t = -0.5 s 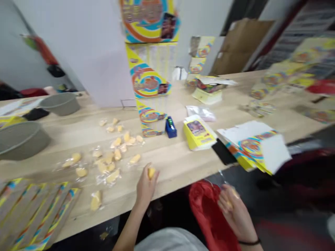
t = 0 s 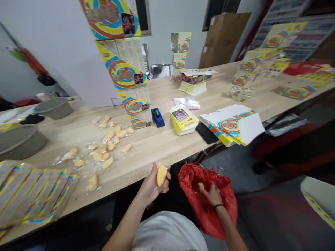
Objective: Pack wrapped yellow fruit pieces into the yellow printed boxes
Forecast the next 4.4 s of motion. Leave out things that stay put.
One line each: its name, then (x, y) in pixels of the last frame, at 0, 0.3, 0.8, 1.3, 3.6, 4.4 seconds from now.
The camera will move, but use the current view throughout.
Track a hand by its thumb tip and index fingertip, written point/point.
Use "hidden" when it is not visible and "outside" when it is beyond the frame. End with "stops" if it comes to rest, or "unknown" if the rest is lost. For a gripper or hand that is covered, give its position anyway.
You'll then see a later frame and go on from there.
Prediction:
wrapped yellow fruit piece: (162, 175) (166, 182) (164, 166) (160, 156) (152, 142) (152, 142)
wrapped yellow fruit piece: (127, 148) (127, 148) (127, 148) (131, 162) hidden hidden
yellow printed box: (183, 117) (183, 117) (183, 117) (183, 117) (182, 119) (139, 160)
left hand: (156, 162)/(170, 167) (162, 170)/(173, 175) (130, 154)/(127, 151) (127, 152)/(127, 150) (116, 153)/(110, 148) (136, 150)/(140, 157)
right hand: (202, 182)/(209, 183) (190, 175)/(186, 170) (152, 165)/(155, 172) (151, 151)/(154, 155) (177, 111)/(189, 111) (137, 165)/(139, 146)

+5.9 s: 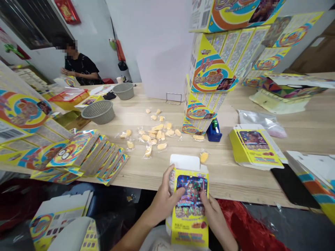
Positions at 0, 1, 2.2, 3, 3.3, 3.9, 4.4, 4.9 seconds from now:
yellow printed box: (190, 206) (201, 217) (179, 190) (180, 197) (185, 214) (176, 192) (177, 183) (177, 183)
left hand: (183, 188)/(174, 165) (193, 194)/(192, 182) (170, 170)/(169, 168) (186, 178)/(186, 174) (198, 209)/(189, 188) (169, 177)/(171, 175) (162, 152)/(163, 150) (143, 144)/(154, 152)
right hand: (199, 189)/(191, 186) (206, 180)/(204, 178) (219, 129)/(217, 130) (198, 179)/(186, 166) (189, 188)/(180, 169) (183, 190)/(181, 177) (170, 139)/(167, 132) (172, 143)/(172, 138)

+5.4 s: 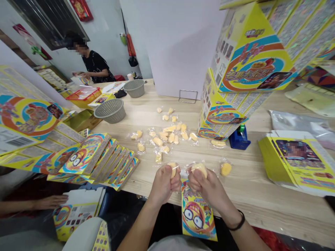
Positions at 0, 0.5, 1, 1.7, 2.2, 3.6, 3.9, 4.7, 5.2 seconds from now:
yellow printed box: (198, 210) (198, 210) (198, 210) (198, 210) (198, 210) (198, 210) (198, 210) (207, 225) (209, 229)
bunch of wrapped yellow fruit pieces: (199, 170) (206, 172) (220, 178) (233, 187) (226, 186) (228, 182) (222, 183) (205, 182) (204, 188)
left hand: (168, 163)/(179, 173) (181, 138)/(187, 138) (171, 117)/(171, 122) (185, 152)/(204, 171) (207, 160)/(207, 154) (183, 142)/(192, 153) (203, 158)/(213, 160) (193, 183)/(194, 177) (199, 188)/(198, 176)
right hand: (194, 168)/(188, 175) (208, 170)/(203, 160) (218, 175)/(213, 171) (229, 185)/(222, 172) (229, 182)/(219, 170) (235, 180)/(221, 167) (226, 179)/(215, 170) (203, 186)/(201, 186) (206, 192)/(201, 189)

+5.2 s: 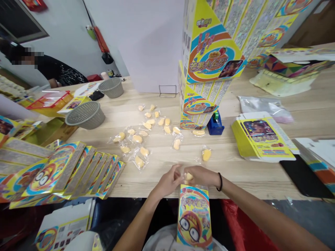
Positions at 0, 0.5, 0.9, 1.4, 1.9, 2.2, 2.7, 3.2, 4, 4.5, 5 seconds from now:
yellow printed box: (194, 214) (194, 215) (196, 201) (198, 211) (192, 220) (189, 221) (193, 236) (194, 233) (191, 194) (181, 201) (184, 226)
left hand: (183, 178)/(182, 168) (185, 178)/(186, 171) (187, 179)/(187, 177) (193, 190)/(190, 192) (187, 196)/(184, 186) (182, 193)/(183, 197) (185, 188)/(184, 189) (187, 207)/(186, 194) (182, 185)/(180, 182) (180, 172)/(178, 171) (191, 207)/(187, 194)
right hand: (190, 181)/(186, 179) (187, 182)/(187, 179) (188, 182)/(191, 184) (192, 199)/(194, 194) (198, 193)/(195, 190) (197, 190)/(198, 179) (193, 193)/(194, 192) (200, 201)/(194, 192) (219, 122)/(217, 123) (213, 146)/(209, 143) (190, 190)/(176, 174)

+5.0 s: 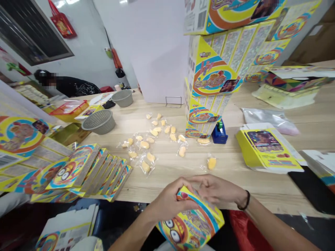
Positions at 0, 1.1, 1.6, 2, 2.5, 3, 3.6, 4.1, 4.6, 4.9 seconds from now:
yellow printed box: (191, 220) (177, 175) (59, 165) (54, 173) stops
yellow printed box: (267, 147) (267, 147) (244, 157) (221, 167) (191, 181) (187, 184) (212, 188) (225, 202) (243, 223) (219, 220)
left hand: (198, 206)/(193, 194) (164, 187)/(165, 174) (85, 148)/(82, 139) (141, 166)/(146, 159) (182, 172)/(175, 167) (190, 179)/(193, 181) (203, 180)/(195, 167) unknown

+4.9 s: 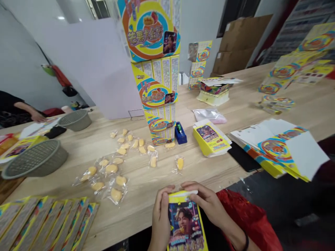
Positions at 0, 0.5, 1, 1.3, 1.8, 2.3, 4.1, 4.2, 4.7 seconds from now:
yellow printed box: (185, 223) (175, 220) (157, 201) (156, 197) (147, 206) (150, 200) (143, 190) stops
wrapped yellow fruit piece: hidden hidden hidden hidden hidden hidden (131, 143) (134, 146) (120, 159)
left hand: (165, 193)/(172, 194) (169, 196)/(168, 197) (149, 188)/(148, 189) (149, 185)/(148, 187) (162, 189)/(159, 182) (168, 243)/(171, 235) (136, 142)/(130, 143) (139, 142)/(133, 142) (111, 154)/(128, 153)
right hand: (189, 195)/(184, 193) (181, 193)/(177, 200) (181, 131)/(181, 134) (182, 138)/(181, 141) (165, 189)/(151, 165) (165, 193)/(166, 196) (157, 160)/(158, 154) (159, 161)/(159, 157) (158, 165)/(157, 161)

